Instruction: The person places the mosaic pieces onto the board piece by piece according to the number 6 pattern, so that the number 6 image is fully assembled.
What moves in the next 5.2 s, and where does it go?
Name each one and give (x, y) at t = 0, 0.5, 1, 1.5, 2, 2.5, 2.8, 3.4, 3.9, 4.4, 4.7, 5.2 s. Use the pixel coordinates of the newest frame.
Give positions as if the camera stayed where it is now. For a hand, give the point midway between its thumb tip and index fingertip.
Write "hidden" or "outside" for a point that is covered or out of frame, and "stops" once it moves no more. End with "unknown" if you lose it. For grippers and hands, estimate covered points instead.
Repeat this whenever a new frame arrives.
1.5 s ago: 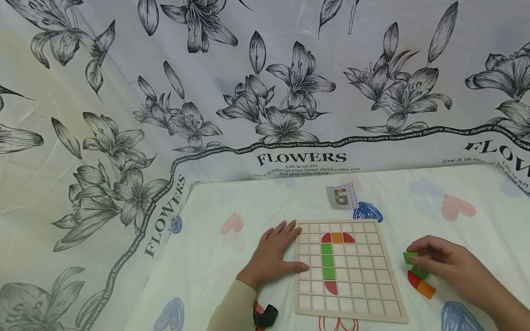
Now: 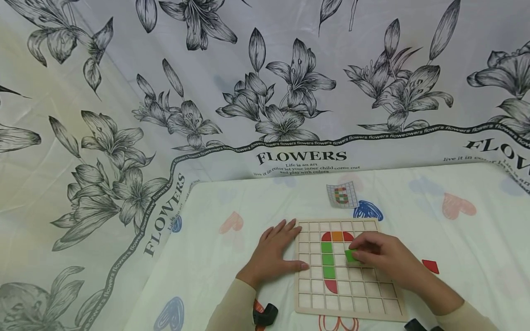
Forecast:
green square tile: (351, 256) (341, 260) stops
right hand: (346, 253) (336, 257) (337, 257) (336, 254) (337, 250) (344, 246) (354, 244) (378, 244) (403, 240) (424, 240) (426, 248) (426, 265)

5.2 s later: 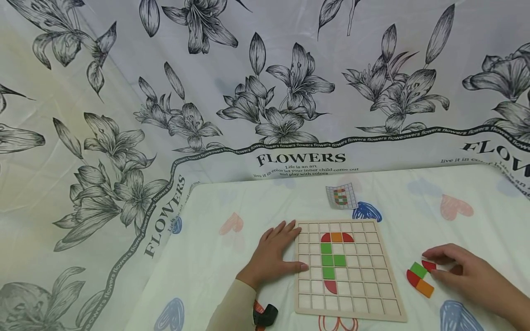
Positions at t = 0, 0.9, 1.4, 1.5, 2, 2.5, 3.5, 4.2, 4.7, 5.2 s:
red quarter-circle tile: (429, 266) (434, 263) (432, 254) (433, 253) (434, 252) (424, 251) (390, 254) (364, 245) (353, 253) (351, 261)
right hand: (424, 265) (427, 267) (426, 261) (427, 258) (426, 256) (416, 254) (385, 253) (357, 243) (347, 252) (345, 261)

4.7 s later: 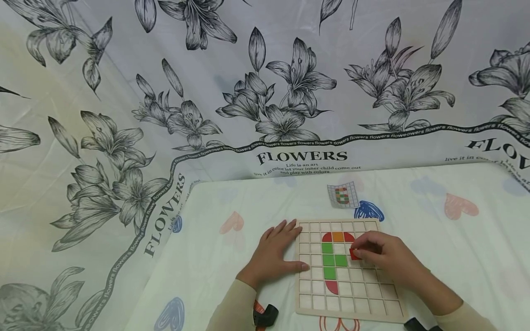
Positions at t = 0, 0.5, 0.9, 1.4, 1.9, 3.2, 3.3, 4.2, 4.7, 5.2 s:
right hand: (348, 253) (347, 261) (346, 257) (345, 257) (345, 251) (390, 233) (395, 234) (413, 252) (415, 272) (417, 272)

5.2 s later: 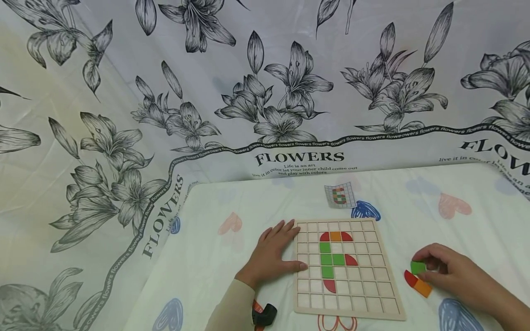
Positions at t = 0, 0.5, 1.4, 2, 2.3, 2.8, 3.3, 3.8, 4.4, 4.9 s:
green square tile: (418, 268) (414, 263) (391, 267) (371, 274) (364, 273) (354, 272) stops
right hand: (413, 269) (411, 261) (390, 264) (368, 270) (358, 269) (349, 270) (349, 264) (348, 261) (360, 250) (384, 243)

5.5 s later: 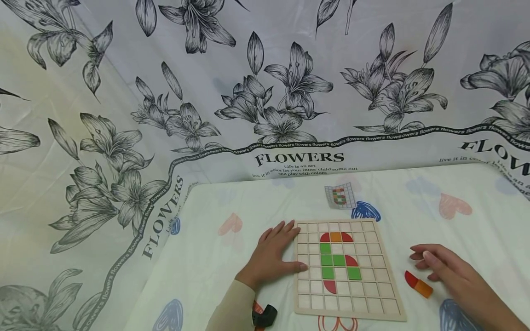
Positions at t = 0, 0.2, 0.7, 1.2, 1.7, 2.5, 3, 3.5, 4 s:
orange square tile: (423, 289) (423, 289) (423, 286) (426, 287) (420, 278) (401, 278) (382, 285) (356, 288) (345, 288)
right hand: (413, 254) (412, 261) (412, 279) (416, 284) (414, 277) (398, 276) (379, 282) (351, 284) (339, 287)

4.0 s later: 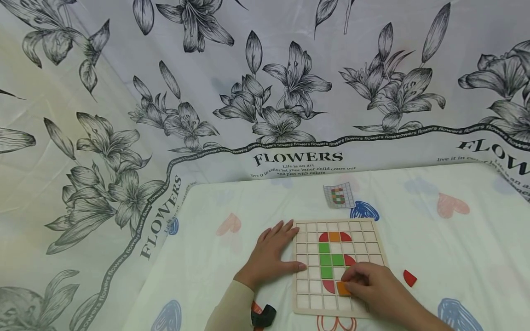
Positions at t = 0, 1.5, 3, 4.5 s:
red quarter-circle tile: (410, 278) (410, 278) (409, 276) (395, 274)
right hand: (338, 286) (347, 266) (397, 275) (392, 276)

